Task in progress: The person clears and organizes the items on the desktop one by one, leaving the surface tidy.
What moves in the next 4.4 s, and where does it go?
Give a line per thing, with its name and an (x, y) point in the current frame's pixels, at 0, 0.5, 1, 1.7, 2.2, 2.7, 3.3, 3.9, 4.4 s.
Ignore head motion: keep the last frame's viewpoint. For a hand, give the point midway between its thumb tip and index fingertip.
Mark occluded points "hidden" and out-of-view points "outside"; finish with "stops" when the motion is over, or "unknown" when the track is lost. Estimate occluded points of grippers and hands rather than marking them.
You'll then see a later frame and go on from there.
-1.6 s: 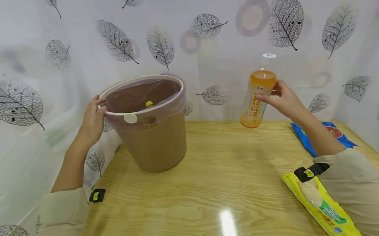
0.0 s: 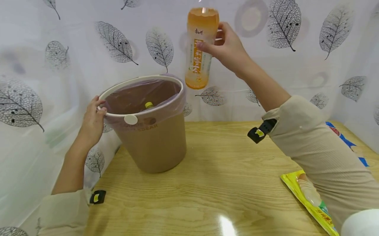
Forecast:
orange drink bottle with white cap: (201, 41) (174, 38) (162, 60) (161, 73) (131, 109) stops
right hand: (204, 36) (175, 34) (164, 56) (163, 71) (168, 67) (177, 65) (206, 67) (267, 77) (320, 98)

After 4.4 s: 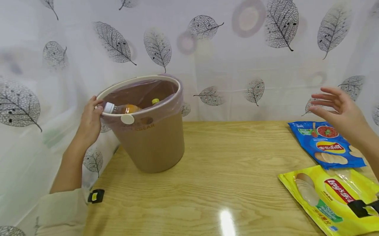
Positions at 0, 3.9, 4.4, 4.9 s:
yellow Lay's chip bag: (336, 195) (299, 192) (281, 174) (268, 158)
right hand: (317, 98) (331, 173) (317, 157) (299, 143)

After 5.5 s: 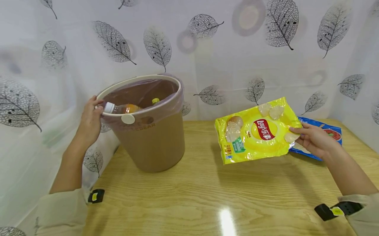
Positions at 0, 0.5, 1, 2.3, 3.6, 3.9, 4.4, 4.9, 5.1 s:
yellow Lay's chip bag: (258, 132) (252, 104) (236, 77) (161, 82) (144, 95) (141, 98) (139, 100) stops
right hand: (292, 125) (287, 102) (271, 78) (187, 78) (170, 83) (168, 85) (166, 91) (172, 86) (168, 93)

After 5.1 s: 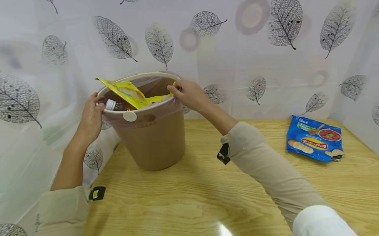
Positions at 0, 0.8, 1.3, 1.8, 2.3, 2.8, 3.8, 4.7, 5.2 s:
blue Lay's chip bag: (314, 139) (314, 139) (314, 139) (314, 139) (314, 139) (314, 139) (317, 140) (309, 133) (296, 126)
right hand: (170, 91) (179, 89) (224, 84) (288, 94) (329, 117) (342, 139) (343, 152) (336, 138) (323, 128)

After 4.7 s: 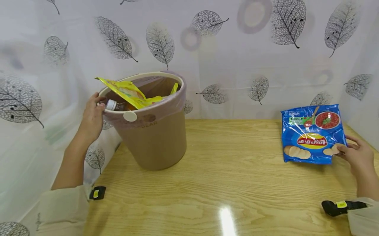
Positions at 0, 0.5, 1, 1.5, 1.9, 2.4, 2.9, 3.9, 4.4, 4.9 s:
blue Lay's chip bag: (313, 134) (300, 127) (284, 118) (268, 107) (249, 101) (229, 86) (210, 64) (168, 68) (160, 73) (161, 72)
right hand: (342, 138) (327, 129) (311, 120) (296, 108) (277, 101) (260, 86) (241, 67) (193, 69) (185, 72) (186, 67)

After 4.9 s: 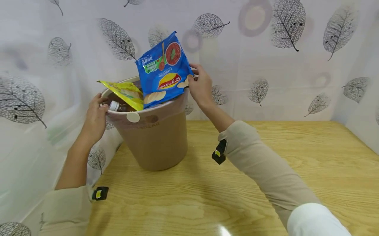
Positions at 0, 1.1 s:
blue Lay's chip bag: (164, 73) (153, 87)
right hand: (188, 69) (174, 82)

